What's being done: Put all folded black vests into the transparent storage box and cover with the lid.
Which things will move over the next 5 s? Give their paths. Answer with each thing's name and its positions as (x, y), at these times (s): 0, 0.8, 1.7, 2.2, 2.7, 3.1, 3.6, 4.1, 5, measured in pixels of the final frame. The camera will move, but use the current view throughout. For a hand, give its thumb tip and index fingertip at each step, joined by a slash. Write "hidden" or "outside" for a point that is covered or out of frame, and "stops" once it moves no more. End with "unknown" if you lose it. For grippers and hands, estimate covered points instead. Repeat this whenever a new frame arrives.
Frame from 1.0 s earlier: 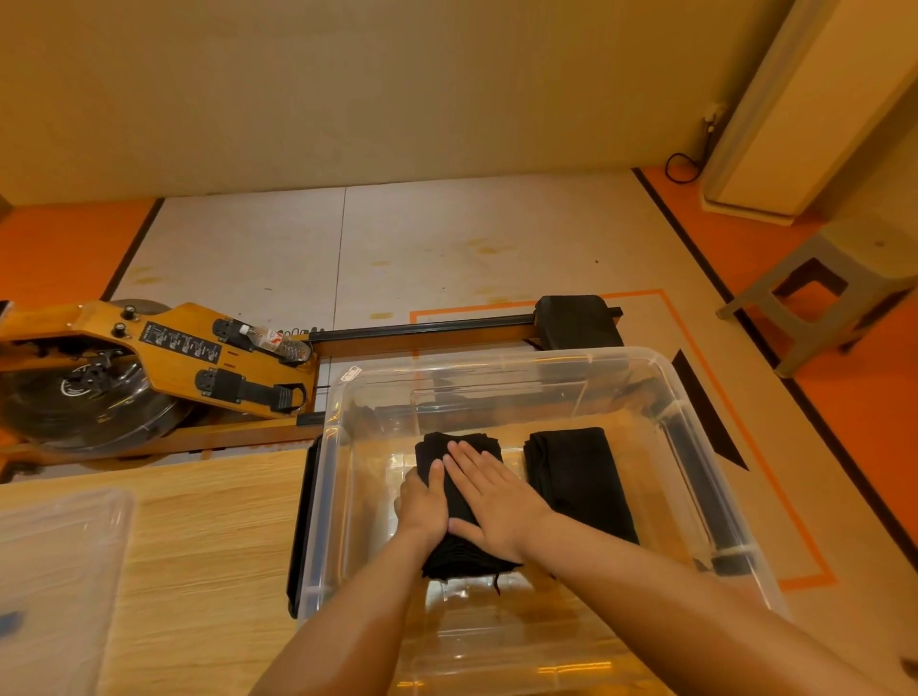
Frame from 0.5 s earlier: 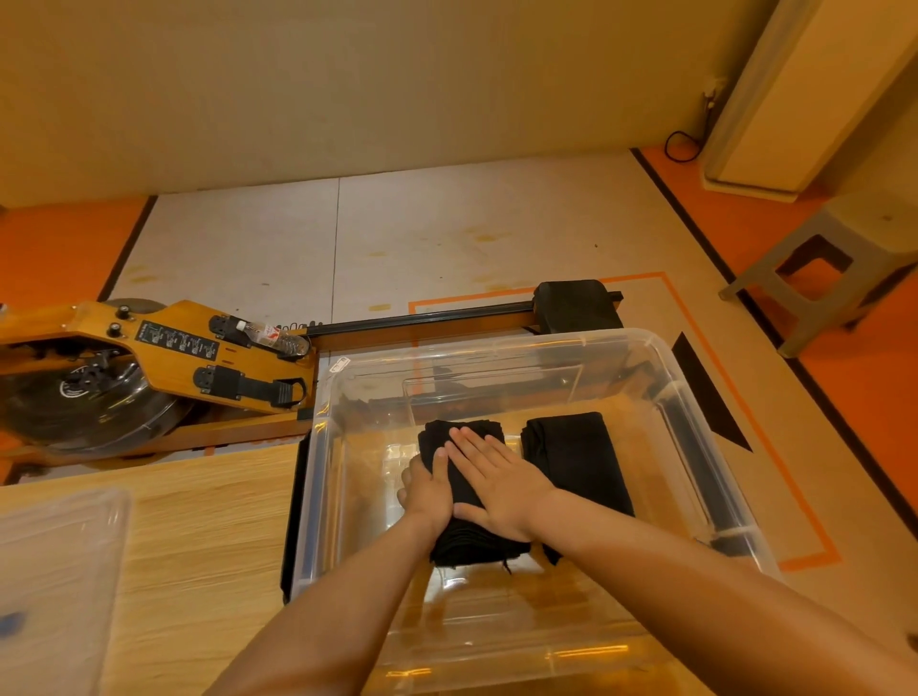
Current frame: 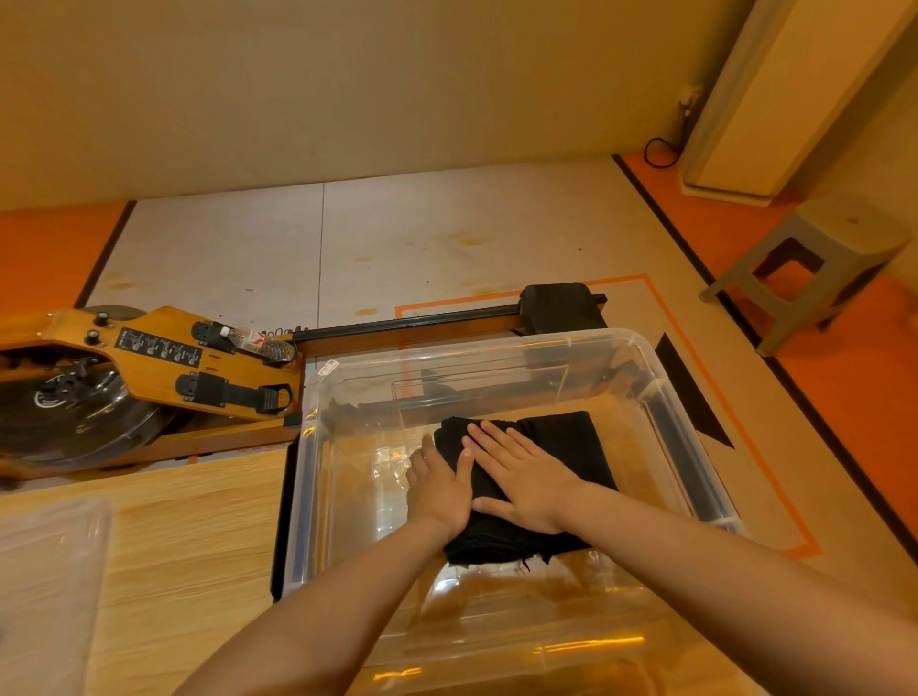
folded black vest: (485, 491) (482, 491) (290, 517) stops
transparent storage box: (509, 509) (509, 509) (497, 508) (302, 536) (287, 524) (274, 522) (223, 543) stops
clear lid with black handle: (36, 606) (36, 606) (36, 606) (36, 606) (36, 606) (36, 606) (36, 606) (76, 599) outside
left hand: (465, 447)/(428, 430) (520, 492)/(488, 428) (303, 481)/(292, 429) (82, 519)/(64, 458) (69, 524)/(60, 486) (28, 533)/(23, 522) outside outside outside
right hand: (472, 500)/(463, 431) (508, 503)/(504, 431) (306, 512)/(307, 443) (54, 577)/(73, 500) (390, 484)/(409, 416) (402, 497)/(390, 460) outside outside outside

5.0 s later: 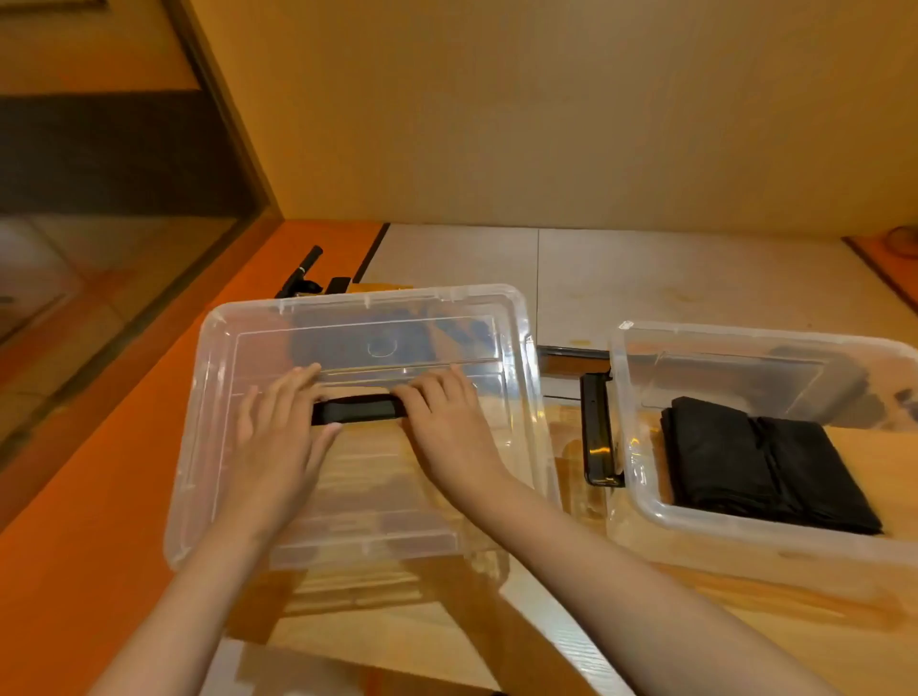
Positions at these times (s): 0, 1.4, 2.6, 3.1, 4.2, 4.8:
transparent storage box: (775, 438) (775, 438) (765, 473) (762, 472) (757, 473) (743, 475)
clear lid with black handle: (359, 419) (795, 426) (770, 428) (765, 427) (766, 428) (748, 431)
left hand: (337, 421)/(324, 393) (797, 404)/(772, 379) (652, 381)/(608, 347) (639, 381)/(590, 374) (641, 385)/(607, 369) (618, 388)/(585, 371)
right hand: (413, 414)/(402, 389) (858, 417)/(842, 388) outside outside outside outside

